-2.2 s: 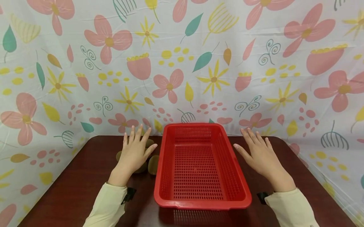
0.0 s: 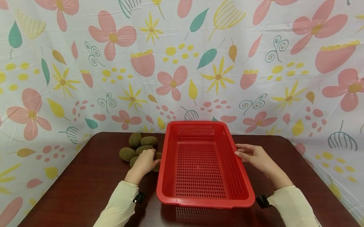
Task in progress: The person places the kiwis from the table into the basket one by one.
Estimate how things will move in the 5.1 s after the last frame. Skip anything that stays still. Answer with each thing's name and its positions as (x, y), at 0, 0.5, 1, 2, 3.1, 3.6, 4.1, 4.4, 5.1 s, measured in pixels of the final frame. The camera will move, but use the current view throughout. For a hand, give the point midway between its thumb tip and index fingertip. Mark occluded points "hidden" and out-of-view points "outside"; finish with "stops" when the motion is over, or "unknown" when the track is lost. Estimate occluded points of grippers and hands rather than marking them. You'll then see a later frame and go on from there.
brown kiwi: (158, 161) (158, 161) (159, 160) (159, 159) (149, 148) (154, 135) (173, 130) (186, 134) (207, 153)
left hand: (164, 156) (164, 160) (166, 162) (167, 158) (155, 145) (160, 133) (180, 132) (193, 134) (215, 153)

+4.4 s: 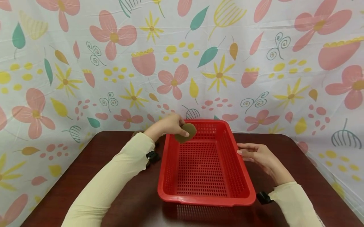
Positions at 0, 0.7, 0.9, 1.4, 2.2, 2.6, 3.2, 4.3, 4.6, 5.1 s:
brown kiwi: (186, 132) (208, 152) (210, 159) (217, 174) (220, 186) stops
left hand: (193, 133) (215, 152) (217, 157) (226, 172) (231, 179) (230, 182) (229, 178) (199, 145) (182, 137) (158, 138)

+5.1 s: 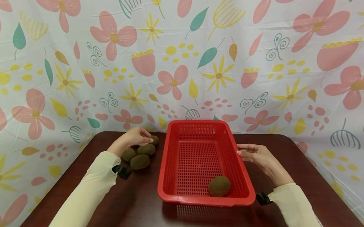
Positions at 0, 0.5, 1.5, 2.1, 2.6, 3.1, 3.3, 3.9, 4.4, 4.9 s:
brown kiwi: (140, 162) (140, 162) (141, 161) (140, 161) (142, 160) (143, 154) (145, 150) (150, 139) (164, 131) (179, 129)
left hand: (158, 138) (151, 150) (148, 162) (149, 163) (150, 162) (152, 151) (153, 148) (158, 138) (172, 132) (186, 131)

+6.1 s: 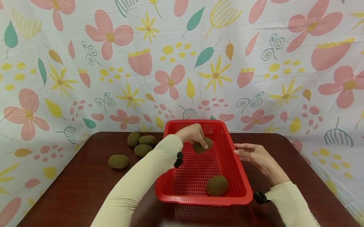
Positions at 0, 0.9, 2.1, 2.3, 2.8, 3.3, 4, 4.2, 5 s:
brown kiwi: (202, 145) (211, 163) (213, 166) (214, 167) stops
left hand: (212, 146) (220, 162) (222, 162) (221, 161) (213, 148) (192, 132) (148, 133) (139, 136) (122, 155)

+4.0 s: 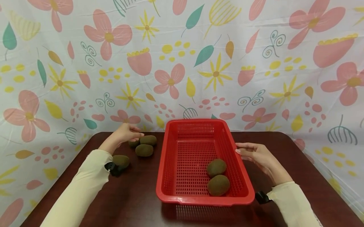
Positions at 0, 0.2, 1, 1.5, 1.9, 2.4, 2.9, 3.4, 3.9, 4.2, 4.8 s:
brown kiwi: (120, 161) (120, 161) (120, 161) (120, 162) (122, 162) (124, 160) (125, 158) (128, 149) (136, 140) (144, 133) (164, 124)
left hand: (148, 133) (140, 136) (123, 155) (124, 160) (126, 159) (131, 156) (132, 157) (133, 146) (142, 135) (149, 129) (171, 120)

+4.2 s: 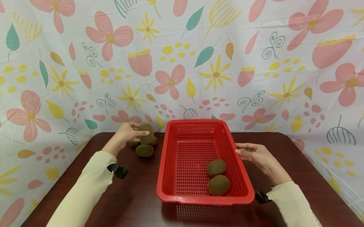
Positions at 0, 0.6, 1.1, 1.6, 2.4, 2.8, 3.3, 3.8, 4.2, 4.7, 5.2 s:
brown kiwi: (146, 133) (165, 124) (180, 122) (192, 124) (203, 143) (204, 153) (205, 155) (206, 154) (205, 153) stops
left hand: (150, 129) (172, 120) (188, 118) (200, 121) (210, 142) (213, 151) (214, 152) (214, 152) (213, 149) (209, 137) (191, 122)

